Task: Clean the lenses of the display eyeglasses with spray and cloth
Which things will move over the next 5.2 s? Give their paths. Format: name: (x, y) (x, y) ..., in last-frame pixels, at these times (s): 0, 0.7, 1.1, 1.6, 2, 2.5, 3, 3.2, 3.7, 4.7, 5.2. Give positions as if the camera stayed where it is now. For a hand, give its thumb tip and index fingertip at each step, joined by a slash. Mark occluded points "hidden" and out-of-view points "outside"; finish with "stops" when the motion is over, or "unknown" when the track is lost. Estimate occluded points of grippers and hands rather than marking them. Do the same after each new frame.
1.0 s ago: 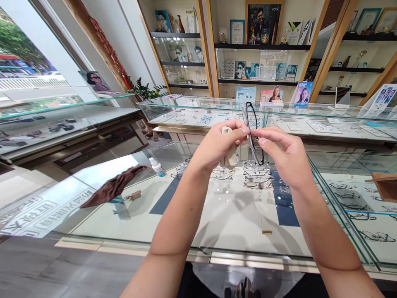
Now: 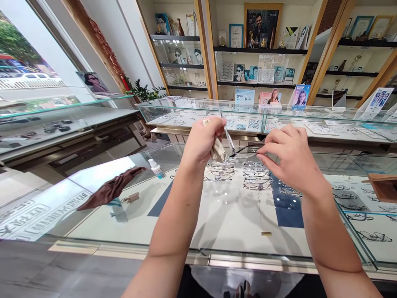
black-framed eyeglasses: (228, 138) (271, 129) (269, 131) (275, 128) (285, 122) (295, 119) (293, 113) (295, 114) (293, 123) (260, 171) (253, 177)
beige cleaning cloth: (216, 148) (235, 142) (248, 151) (246, 151) (246, 151) (235, 153) (143, 172) (150, 175) (167, 182) (230, 194) (229, 198)
small white spray bottle: (156, 169) (156, 169) (156, 169) (156, 169) (156, 169) (156, 169) (156, 169) (156, 169) (156, 164) (227, 178) (236, 180)
left hand: (226, 121)/(216, 129) (249, 141)/(246, 144) (261, 147)/(264, 146) (261, 142)/(265, 144) (259, 141)/(264, 145) (247, 146)/(246, 147) (159, 165)/(150, 168) (167, 167)/(156, 165) (173, 158)/(170, 163) (217, 151)/(228, 182) (236, 162)/(236, 187)
right hand: (260, 150)/(258, 157) (271, 129)/(271, 132) (271, 130)/(269, 132) (277, 123)/(272, 125) (286, 119)/(279, 123) (297, 113)/(298, 117) (293, 113)/(295, 117) (293, 112)/(299, 117) (294, 124)/(293, 127) (256, 170)/(259, 174) (247, 180)/(252, 182)

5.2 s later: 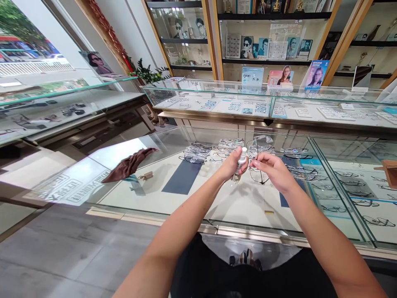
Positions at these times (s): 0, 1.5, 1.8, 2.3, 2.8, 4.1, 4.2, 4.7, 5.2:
black-framed eyeglasses: (259, 160) (270, 149) (269, 150) (270, 149) (270, 149) (263, 154) (263, 155) (285, 144) (271, 150)
beige cleaning cloth: (235, 178) (183, 147) hidden hidden hidden (246, 156) (246, 158) (259, 157) (247, 155)
small white spray bottle: (242, 159) (170, 126) (161, 140) (165, 146) stops
left hand: (242, 144)/(241, 169) (181, 127)/(179, 132) (171, 142)/(167, 144) (176, 149)/(170, 150) (172, 152)/(166, 151) (249, 149)/(252, 150) (247, 149)/(253, 151) (252, 164)/(257, 155) (238, 139)/(239, 145)
right hand: (253, 162)/(257, 165) (272, 147)/(272, 149) (272, 147)/(272, 149) (270, 146)/(271, 148) (271, 147)/(271, 149) (265, 154)/(265, 158) (264, 155)/(265, 159) (285, 141)/(284, 145) (272, 149)/(274, 152)

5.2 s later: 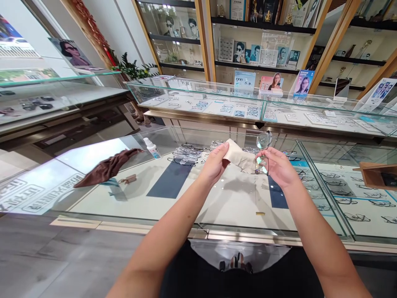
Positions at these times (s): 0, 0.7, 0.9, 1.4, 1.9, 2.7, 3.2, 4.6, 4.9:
black-framed eyeglasses: (263, 152) (260, 154) (260, 154) (258, 154) (253, 156) (253, 158) (254, 156) (274, 105) (262, 107)
beige cleaning cloth: (239, 156) (242, 157) (244, 161) (244, 163) (244, 163) (247, 165) (249, 176) (264, 133) (256, 131)
left hand: (231, 141)/(232, 147) (241, 162)/(242, 142) (242, 160)/(245, 147) (234, 172)/(244, 149) (236, 176)/(244, 149) (251, 172)/(242, 155) (254, 166)/(242, 162) (278, 127)/(270, 129) (261, 108)/(260, 121)
right hand: (264, 151)/(266, 154) (261, 152)/(262, 157) (260, 154)/(261, 158) (259, 154)/(259, 158) (251, 155)/(253, 160) (249, 157)/(251, 163) (254, 156)/(256, 161) (276, 99)/(270, 111) (262, 106)/(263, 117)

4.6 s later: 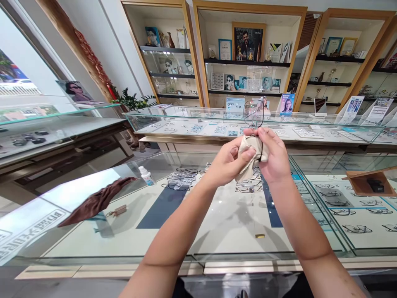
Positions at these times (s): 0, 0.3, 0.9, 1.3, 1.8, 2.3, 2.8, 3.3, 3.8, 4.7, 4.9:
black-framed eyeglasses: (256, 131) (246, 133) (249, 137) (241, 143) (235, 145) (239, 147) (238, 149) (237, 150) (244, 146) (236, 150) (234, 152)
beige cleaning cloth: (249, 155) (243, 153) (235, 143) (232, 141) (225, 138) (229, 140) (228, 148) (229, 142) (232, 144) (228, 140) (228, 144)
left hand: (259, 149)/(255, 150) (244, 135)/(247, 143) (227, 123)/(235, 143) (240, 130)/(236, 136) (233, 126)/(227, 137) (238, 138)/(236, 138) (229, 126)/(232, 145) (242, 136)/(232, 141) (238, 138)/(239, 140) (240, 133)/(231, 138) (224, 120)/(227, 142)
right hand: (257, 126)/(253, 135) (245, 132)/(248, 141) (247, 135)/(251, 142) (238, 141)/(244, 149) (229, 147)/(230, 157) (238, 141)/(240, 151) (235, 147)/(237, 153) (235, 149)/(237, 154) (241, 145)/(243, 150) (232, 149)/(233, 152) (229, 150)/(230, 153)

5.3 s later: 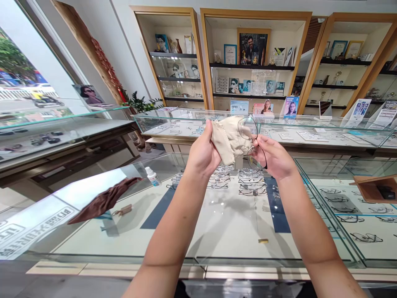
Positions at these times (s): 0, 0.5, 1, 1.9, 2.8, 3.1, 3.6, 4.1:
black-framed eyeglasses: (254, 141) (242, 139) (233, 144) (271, 142) (265, 160) (252, 135) (251, 130) (250, 127)
beige cleaning cloth: (230, 138) (229, 140) (215, 133) (215, 139) (218, 159) (198, 147) (201, 144) (202, 142)
left hand: (212, 114)/(231, 120) (213, 116)/(233, 118) (196, 113)/(218, 110) (233, 133)/(226, 145) (253, 175)/(250, 140) (237, 148)/(220, 119) (232, 139)/(221, 115) (234, 141)/(218, 110)
right hand: (254, 138)/(255, 144) (239, 146)/(240, 153) (234, 155)/(235, 162) (271, 135)/(275, 144) (287, 145)/(275, 161) (285, 158)/(287, 126) (274, 145)/(279, 119) (270, 137)/(276, 117)

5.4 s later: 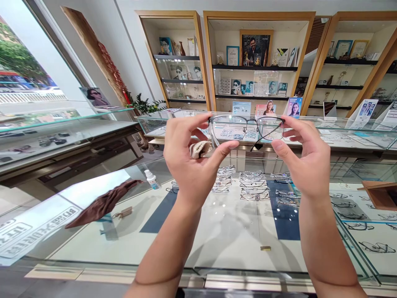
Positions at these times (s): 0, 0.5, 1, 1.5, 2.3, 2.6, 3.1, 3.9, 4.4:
beige cleaning cloth: (200, 150) (202, 148) (205, 150) (205, 149) (211, 146) (212, 146) (214, 147) (212, 153) (212, 151)
left hand: (240, 142)/(220, 112) (238, 141)/(224, 110) (241, 144)/(219, 116) (240, 141)/(219, 116) (240, 139)/(223, 116) (240, 138)/(224, 117) (241, 137)/(222, 114) (241, 140)/(209, 112) (237, 137)/(214, 114)
right hand: (271, 140)/(278, 117) (271, 139)/(278, 117) (272, 139)/(275, 117) (272, 139)/(277, 117) (272, 141)/(289, 115) (273, 140)/(288, 114) (271, 143)/(285, 108) (270, 140)/(280, 110) (281, 134)/(277, 117)

